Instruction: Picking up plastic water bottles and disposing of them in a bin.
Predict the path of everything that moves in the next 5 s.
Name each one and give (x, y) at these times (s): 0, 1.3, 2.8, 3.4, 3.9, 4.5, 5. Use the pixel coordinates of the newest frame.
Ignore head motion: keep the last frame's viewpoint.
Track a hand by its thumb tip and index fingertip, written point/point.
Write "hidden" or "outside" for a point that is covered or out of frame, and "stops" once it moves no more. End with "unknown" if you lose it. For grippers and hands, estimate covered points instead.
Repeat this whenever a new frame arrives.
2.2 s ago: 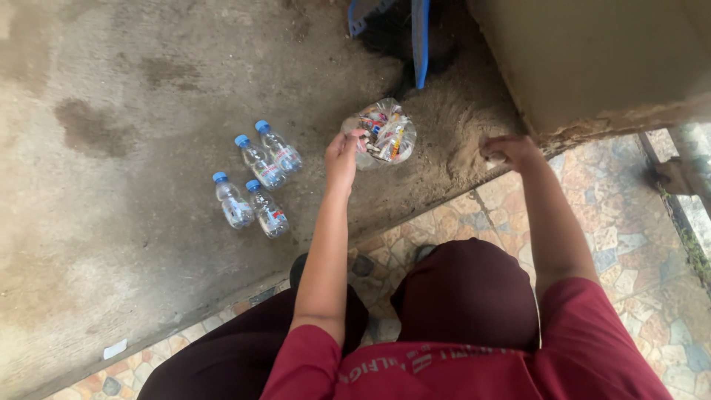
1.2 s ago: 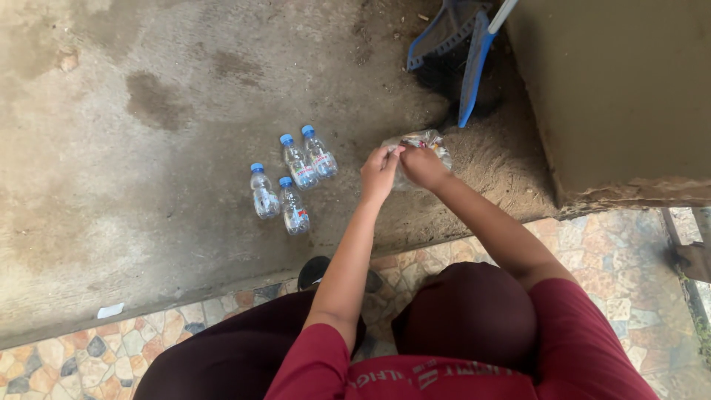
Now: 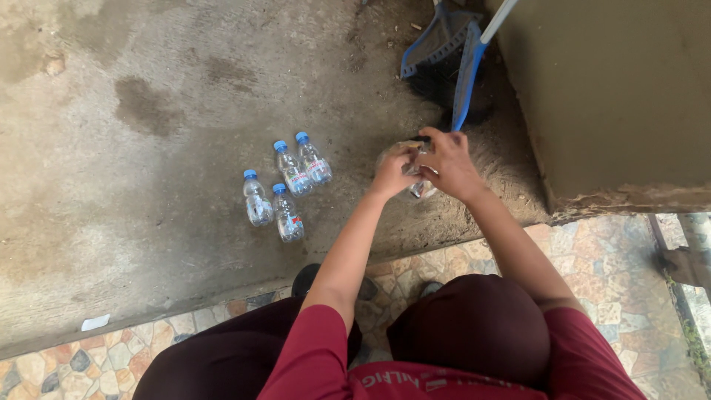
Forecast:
clear plastic bag of litter: (413, 172) (420, 191) (423, 207) (417, 195) (421, 198) stops
left hand: (424, 177)/(418, 161) (424, 182)/(426, 183) (419, 183)/(417, 184) (413, 194)/(407, 194) (426, 200)/(423, 180) (425, 204)/(427, 197) (420, 195)/(415, 187)
right hand: (422, 172)/(419, 167) (432, 177)/(436, 175) (423, 181)/(418, 179) (426, 168)/(429, 171) (432, 185)/(433, 185) (425, 191)/(422, 187) (427, 193)/(423, 190)

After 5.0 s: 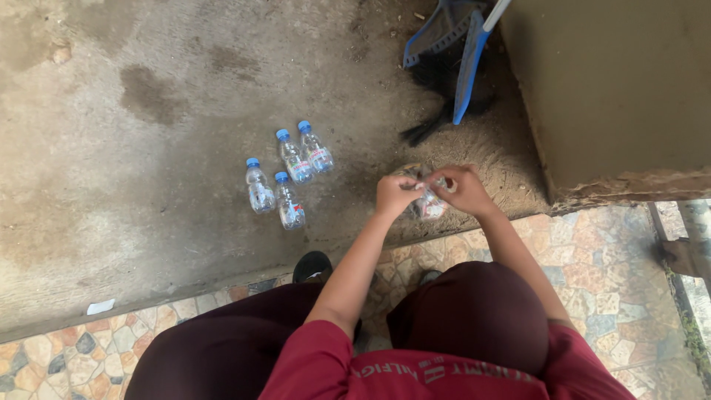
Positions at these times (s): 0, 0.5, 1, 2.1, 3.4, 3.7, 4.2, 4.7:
clear plastic bag of litter: (424, 196) (417, 190) (410, 194) (408, 195) (404, 195) stops
left hand: (423, 190)/(418, 183) (418, 185)/(419, 185) (412, 187)/(408, 188) (405, 197)/(407, 184) (399, 192)/(399, 186) (397, 195)/(395, 190) (394, 199)/(390, 192) (397, 199)/(391, 197)
right hand: (430, 189)/(426, 185) (426, 183)/(421, 176) (419, 187)/(414, 182) (413, 192)/(410, 188) (411, 192)/(407, 190) (405, 195)/(403, 192) (399, 199)/(401, 193) (406, 196)/(402, 192)

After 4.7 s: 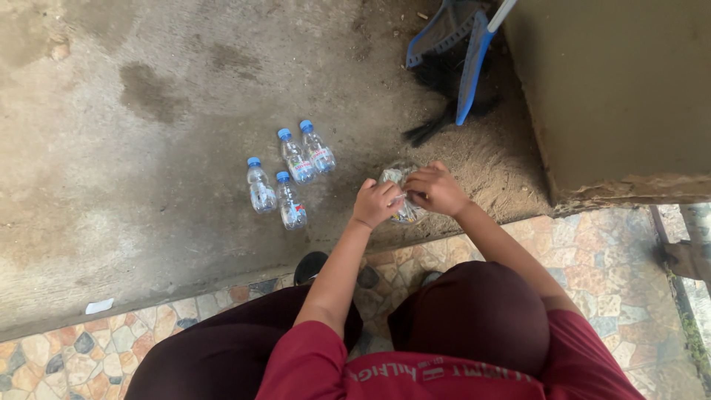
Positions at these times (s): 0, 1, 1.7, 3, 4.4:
clear plastic bag of litter: (403, 194) (404, 197) (391, 217) (255, 240) (268, 228)
small clear bottle with blue cap: (261, 188) (261, 188) (261, 188) (261, 188) (281, 202)
small clear bottle with blue cap and red logo: (291, 202) (291, 202) (291, 202) (302, 190) (316, 191)
left hand: (401, 197)/(395, 195) (404, 201)/(394, 200) (390, 191)/(385, 187) (247, 241)/(248, 235) (264, 227)/(267, 218)
right hand: (411, 194)/(407, 191) (421, 195)/(421, 191) (397, 186)/(390, 184) (273, 178)/(284, 163) (269, 192)/(266, 182)

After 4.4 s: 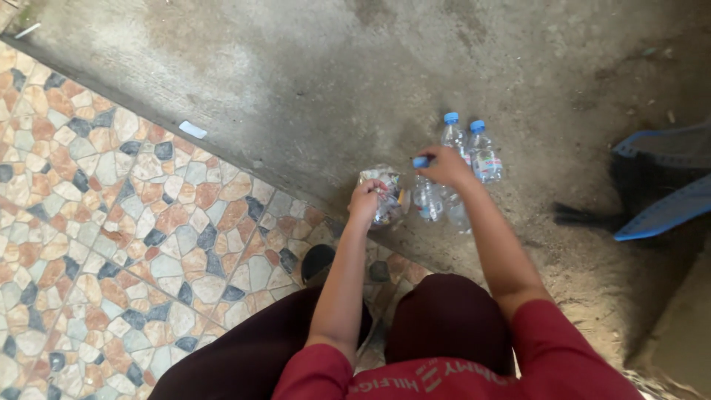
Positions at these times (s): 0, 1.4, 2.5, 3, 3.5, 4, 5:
clear plastic bag of litter: (381, 197) hidden (432, 198) (420, 200) (428, 201) (446, 195) hidden
small clear bottle with blue cap: (427, 194) (425, 197) (419, 233) (417, 237) (418, 239) (439, 240) hidden
small clear bottle with blue cap and red logo: (455, 206) (456, 206) (457, 222) (457, 229) (457, 235) (486, 236) hidden
small clear bottle with blue cap: (452, 141) (452, 141) (458, 151) (455, 158) (499, 163) hidden hidden
small clear bottle with blue cap: (484, 154) (484, 154) (484, 154) (484, 154) (519, 165) (552, 228) hidden
left hand: (379, 193)/(387, 188) (435, 195)/(432, 180) (445, 196)/(438, 196) (446, 202)/(439, 203) (450, 205)/(443, 206) (472, 195)/(462, 199) unknown
right hand: (418, 174)/(420, 161) (429, 143)/(424, 151) (441, 127)/(449, 123) (440, 130)/(454, 105) (470, 149)/(483, 136) (501, 190)/(511, 177) unknown

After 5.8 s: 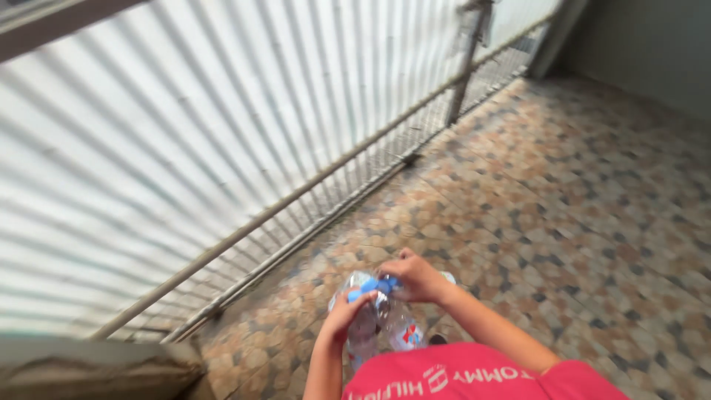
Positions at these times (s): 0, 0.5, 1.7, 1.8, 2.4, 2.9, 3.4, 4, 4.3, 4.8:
clear plastic bag of litter: (354, 290) (467, 152) (514, 23) (506, 21) (496, 29) (533, 29) (546, 26) (538, 12) (534, 6) outside
small clear bottle with blue cap: (364, 332) (455, 180) (519, 39) (514, 36) (520, 36) (563, 27) (569, 24) (560, 13) (551, 6) outside
small clear bottle with blue cap and red logo: (400, 326) (487, 184) (540, 33) (532, 29) (522, 26) (549, 19) (560, 15) (556, 1) outside outside
small clear bottle with blue cap: hidden hidden (532, 9) (521, 11) (511, 14) (509, 26) (504, 23) outside outside outside
small clear bottle with blue cap: (438, 281) (536, 145) (552, 3) (540, 3) outside (518, 2) (514, 3) outside outside outside
white barred metal gate leaf: (513, 33) (513, 33) (513, 33) (513, 33) outside outside outside outside outside outside
left hand: (375, 291)/(373, 294) (476, 149)/(474, 155) (528, 21)/(523, 30) (520, 17)/(516, 26) (505, 20)/(500, 32) (536, 24)/(535, 31) (550, 18)/(545, 28) (543, 1)/(535, 15) outside/(528, 7) outside
right hand: (391, 295)/(383, 280) (489, 149)/(486, 135) outside (512, 0)/outside (492, 2)/(484, 8) (486, 13)/(488, 19) (489, 11)/(482, 23) outside outside outside

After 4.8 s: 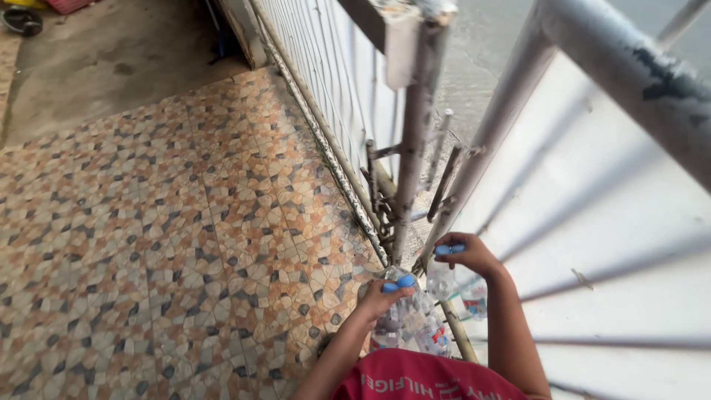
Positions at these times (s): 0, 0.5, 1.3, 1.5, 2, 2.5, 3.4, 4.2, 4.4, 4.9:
clear plastic bag of litter: (394, 283) (450, 261) (475, 162) (467, 139) (448, 81) (416, 19) (425, 16) outside outside outside
small clear bottle with blue cap: (388, 326) (448, 300) (478, 190) (476, 166) (459, 99) (426, 35) (428, 32) outside outside outside
small clear bottle with blue cap and red logo: (427, 323) (489, 296) (507, 177) (501, 152) (472, 83) (439, 23) (443, 23) outside outside outside
small clear bottle with blue cap: (440, 278) (511, 253) (525, 160) (513, 130) (480, 62) (442, 3) outside outside outside outside
small clear bottle with blue cap: (471, 290) (541, 268) (554, 165) (539, 129) (504, 62) (463, 1) outside outside outside outside
white barred metal gate leaf: (600, 256) (654, 239) (679, 194) hidden hidden hidden hidden hidden hidden hidden
left hand: (411, 292)/(406, 292) (470, 261)/(460, 259) (489, 156)/(485, 161) (482, 133)/(478, 137) (455, 73)/(452, 77) (423, 14)/(422, 19) (431, 13)/(429, 17) outside outside outside
right hand: (438, 260)/(437, 248) (513, 233)/(512, 222) (520, 149)/(518, 144) (509, 116)/(502, 111) (480, 63)/(476, 56) (444, 1)/outside outside outside outside outside

